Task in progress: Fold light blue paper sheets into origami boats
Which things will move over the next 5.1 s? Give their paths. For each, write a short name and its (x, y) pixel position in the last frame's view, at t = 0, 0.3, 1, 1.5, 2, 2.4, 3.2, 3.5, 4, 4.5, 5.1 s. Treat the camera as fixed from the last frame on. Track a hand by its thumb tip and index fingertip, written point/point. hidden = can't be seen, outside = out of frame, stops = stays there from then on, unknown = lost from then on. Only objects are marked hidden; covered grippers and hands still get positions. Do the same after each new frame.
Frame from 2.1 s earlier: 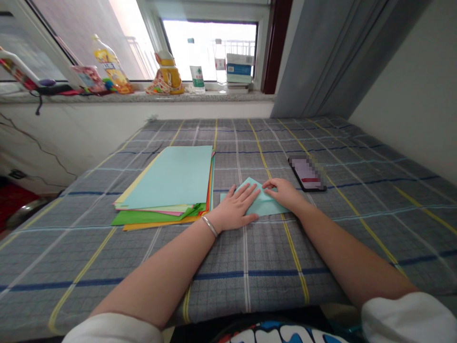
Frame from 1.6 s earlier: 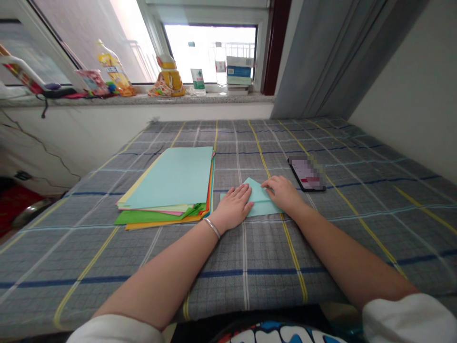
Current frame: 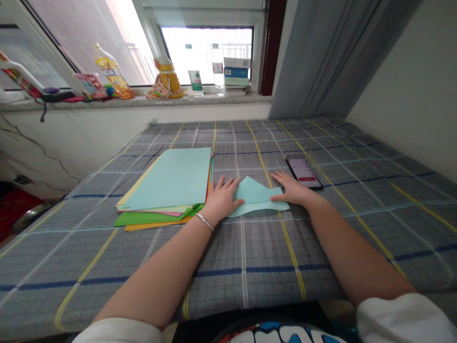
left hand: (243, 200)/(240, 180) (235, 202)/(232, 183) (216, 204)/(227, 188) (241, 197)/(238, 181) (248, 201)/(252, 198) (248, 205)/(252, 205) (236, 204)/(238, 207) (226, 204)/(231, 209) (222, 204)/(224, 209) (217, 203)/(219, 209) (248, 208)/(256, 197)
right hand: (272, 200)/(270, 175) (278, 198)/(273, 176) (287, 196)/(274, 182) (267, 192)/(268, 184) (257, 199)/(253, 195) (259, 201)/(256, 205) (270, 201)/(266, 206) (273, 201)/(268, 206) (283, 200)/(277, 205) (289, 199)/(286, 203) (270, 188)/(274, 187)

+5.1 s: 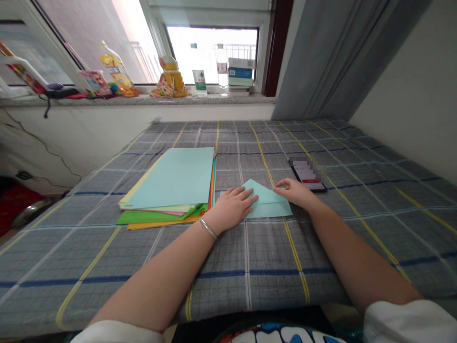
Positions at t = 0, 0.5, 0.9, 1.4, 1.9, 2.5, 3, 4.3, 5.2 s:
folded light blue paper: (258, 201) (257, 197) (261, 181) (259, 180) (260, 184) (259, 179) (263, 181) (253, 196) (254, 193)
left hand: (251, 209)/(259, 198) (248, 204)/(252, 188) (253, 202)/(257, 179) (260, 212)/(264, 192) (253, 203)/(263, 199) (244, 195)/(256, 186) (234, 190)/(250, 187) (232, 191)/(235, 185) (251, 215)/(252, 194)
right hand: (273, 190)/(277, 188) (273, 188)/(275, 191) (276, 181)/(276, 182) (264, 190)/(262, 189) (273, 180)/(266, 187) (276, 181)/(268, 184) (279, 183)/(284, 166) (275, 189)/(272, 184) (264, 208)/(256, 203)

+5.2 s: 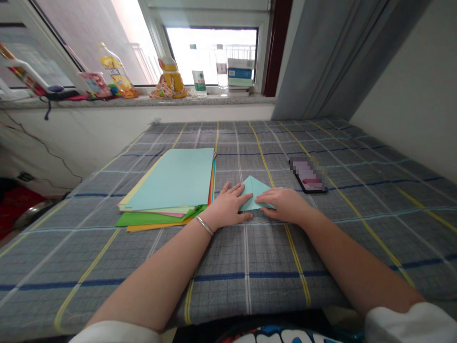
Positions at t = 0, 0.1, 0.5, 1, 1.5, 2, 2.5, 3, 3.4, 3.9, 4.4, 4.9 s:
left hand: (252, 217)/(253, 195) (251, 215)/(252, 198) (248, 213)/(252, 206) (242, 200)/(242, 202) (241, 191)/(238, 193) (239, 190)/(237, 194) (257, 208)/(264, 194) (260, 213)/(265, 195) stops
right hand: (264, 209)/(256, 204) (266, 208)/(258, 205) (265, 211)/(258, 209) (270, 201)/(268, 202) (270, 189)/(269, 191) (267, 189)/(269, 190) (268, 188)/(269, 188) (283, 193)/(280, 185) (282, 194)/(281, 187) (286, 199)/(281, 187) (281, 189)/(279, 181) (280, 196)/(278, 188)

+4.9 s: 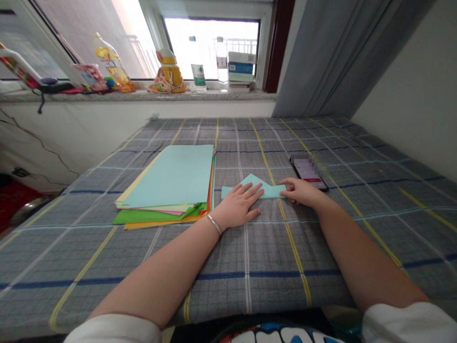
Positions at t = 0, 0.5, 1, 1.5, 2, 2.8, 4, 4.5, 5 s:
left hand: (260, 212)/(265, 192) (261, 212)/(267, 195) (261, 213)/(268, 197) (261, 213)/(265, 193) (259, 214)/(261, 188) (259, 214)/(267, 197) (242, 193)/(238, 179) (219, 197)/(222, 181) (232, 194)/(231, 181)
right hand: (281, 194)/(278, 186) (282, 195)/(280, 188) (281, 194)/(280, 187) (271, 195)/(268, 195) (266, 200)/(260, 201) (292, 196)/(288, 200) (251, 196)/(262, 195) (257, 198)/(256, 195) (258, 199)/(254, 195)

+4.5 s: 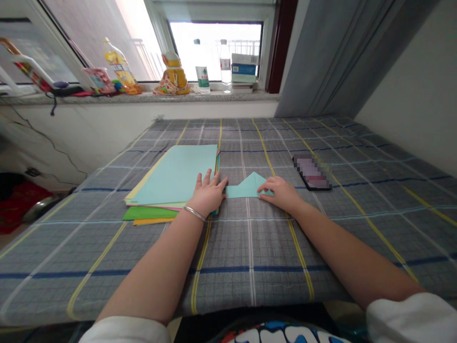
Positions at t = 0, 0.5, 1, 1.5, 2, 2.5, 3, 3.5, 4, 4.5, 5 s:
left hand: (224, 195)/(227, 180) (236, 192)/(235, 180) (235, 194)/(235, 189) (240, 196)/(236, 195) (239, 193)/(233, 196) (238, 194)/(231, 195) (245, 197)/(251, 194) (244, 200)/(249, 199) (236, 200)/(240, 202) (229, 197)/(235, 199) (254, 191)/(255, 194)
right hand: (261, 197)/(260, 194) (261, 197)/(257, 193) (262, 196)/(256, 182) (265, 188)/(261, 181) (250, 190)/(254, 186) (251, 188)/(254, 186) (251, 188)/(254, 186) (251, 188)/(254, 185) (251, 187)/(254, 186) (251, 187)/(254, 186) (257, 182)/(254, 183)

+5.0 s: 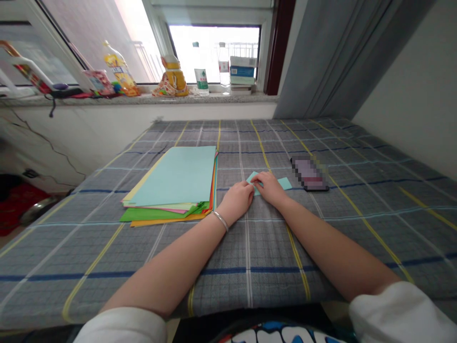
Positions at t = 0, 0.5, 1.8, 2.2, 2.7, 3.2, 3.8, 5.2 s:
left hand: (252, 192)/(252, 195) (250, 193)/(254, 180) (255, 194)/(254, 179) (251, 194)/(251, 177) (243, 194)/(245, 179) (241, 194)/(242, 185) (241, 188)/(239, 187) (240, 195)/(243, 191)
right hand: (255, 183)/(251, 184) (252, 192)/(254, 173) (271, 191)/(275, 168) (284, 189)/(284, 165) (290, 189)/(282, 168) (291, 178)/(287, 167) (277, 180)/(272, 175) (259, 210)/(254, 203)

